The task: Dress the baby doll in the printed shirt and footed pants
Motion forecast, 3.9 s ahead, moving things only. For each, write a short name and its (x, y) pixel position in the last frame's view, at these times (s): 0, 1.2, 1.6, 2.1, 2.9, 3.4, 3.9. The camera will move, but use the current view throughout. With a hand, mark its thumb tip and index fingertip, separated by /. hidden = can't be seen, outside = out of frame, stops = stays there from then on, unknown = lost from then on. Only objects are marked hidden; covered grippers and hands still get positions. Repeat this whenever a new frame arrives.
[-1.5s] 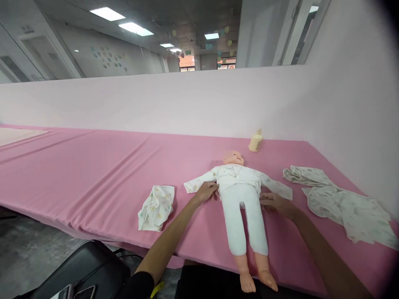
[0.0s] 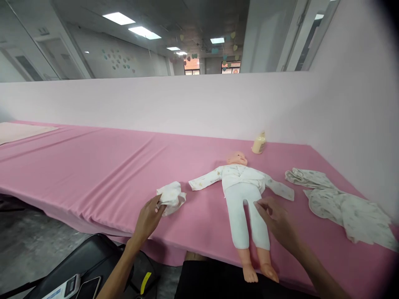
white printed footed baby pants: (171, 198) (243, 205) (226, 214) (237, 164) (235, 158) (232, 175) (239, 176)
left hand: (165, 203)/(166, 196) (195, 188)/(188, 176) (209, 196)/(210, 192) (230, 126)/(228, 127) (217, 122)/(218, 118) (213, 132)/(219, 130) (223, 141)/(227, 137)
right hand: (256, 206)/(257, 209) (259, 178)/(255, 188) (250, 193)/(248, 195) (258, 149)/(252, 135) (274, 129)/(273, 125) (279, 146)/(269, 141) (275, 153)/(271, 151)

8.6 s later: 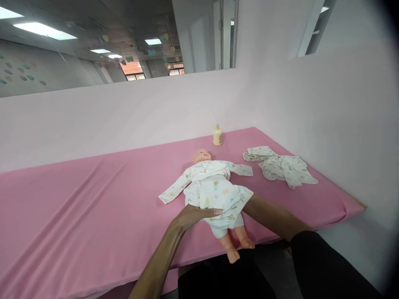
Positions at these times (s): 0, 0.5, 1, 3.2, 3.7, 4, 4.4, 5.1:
white printed footed baby pants: (218, 198) (207, 196) (184, 200) (204, 267) (199, 263) (195, 259) (188, 257) (187, 258)
left hand: (220, 211)/(219, 197) (194, 188)/(199, 181) (176, 195)/(179, 192) (192, 245)/(200, 232) (193, 244)/(202, 232) (192, 247)/(202, 235) (196, 255)/(205, 241) (197, 251)/(199, 238)

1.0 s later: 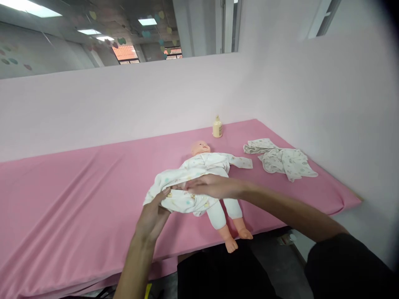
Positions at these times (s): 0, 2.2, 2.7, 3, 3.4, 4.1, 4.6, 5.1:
white printed footed baby pants: (182, 193) (203, 258) (198, 254) (193, 250) (187, 248) (185, 248) (186, 250) (189, 245)
left hand: (174, 188)/(177, 184) (191, 236)/(199, 224) (192, 236)/(201, 224) (191, 238)/(201, 226) (194, 246)/(204, 232) (196, 242)/(198, 229) (196, 245)/(194, 232) (201, 238)/(200, 228)
right hand: (191, 194)/(186, 192) (193, 221)/(195, 209) (195, 246)/(200, 239) (193, 271)/(186, 247) (198, 271)/(183, 250) (209, 261)/(191, 237) (209, 255)/(191, 236) (210, 246)/(209, 247)

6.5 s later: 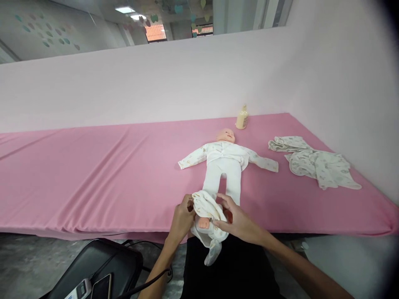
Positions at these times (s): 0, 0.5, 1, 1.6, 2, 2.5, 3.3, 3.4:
white printed footed baby pants: (209, 218) (216, 218) (210, 209) (210, 216) (205, 216) (204, 214) (205, 216) (206, 218)
left hand: (198, 205)/(197, 201) (198, 208)/(196, 209) (190, 206)/(188, 201) (198, 208)/(197, 211) (190, 204)/(190, 207) (187, 203)/(189, 205) (196, 214)/(195, 202) (199, 215)/(198, 206)
right hand: (218, 224)/(216, 196) (227, 211)/(220, 200) (204, 184)/(198, 181) (194, 193)/(190, 187) (217, 210)/(204, 192) (209, 200)/(210, 203) (219, 197)/(212, 197) (224, 199)/(216, 198)

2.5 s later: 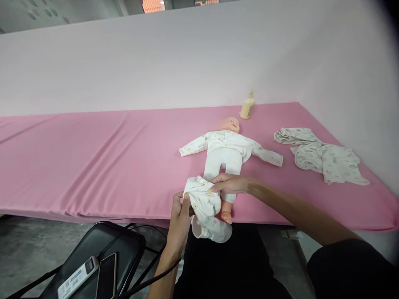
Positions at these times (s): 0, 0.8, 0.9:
left hand: (188, 194)/(190, 196) (197, 205)/(196, 193) (199, 207)/(198, 196)
right hand: (210, 192)/(212, 195) (221, 188)/(213, 188) (225, 190)/(217, 189)

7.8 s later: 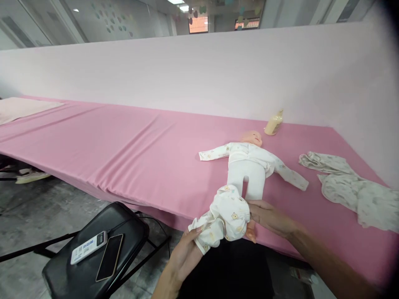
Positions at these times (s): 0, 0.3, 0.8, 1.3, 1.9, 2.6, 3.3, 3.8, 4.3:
white printed footed baby pants: (226, 216) (225, 222) (224, 226) (223, 222) (225, 215) (231, 219) (242, 230) (244, 223) (242, 218)
baby doll in printed shirt: (248, 164) (248, 164) (248, 164) (248, 164) (248, 164) (252, 164) (253, 163) (254, 163) (257, 164)
left hand: (204, 225)/(209, 213) (206, 228)/(215, 224) (216, 239)/(215, 223) (224, 238)/(221, 218) (237, 233)/(226, 212) (239, 220)/(237, 215) (242, 227)/(244, 218) (252, 223)/(249, 207) (252, 221)/(251, 206)
right hand: (243, 204)/(236, 217) (240, 196)/(245, 231) (234, 221)/(235, 222) (231, 226)/(229, 229) (234, 253)/(231, 215) (263, 215)/(253, 211) (254, 209)/(249, 205) (256, 213)/(253, 204) (259, 228)/(256, 226)

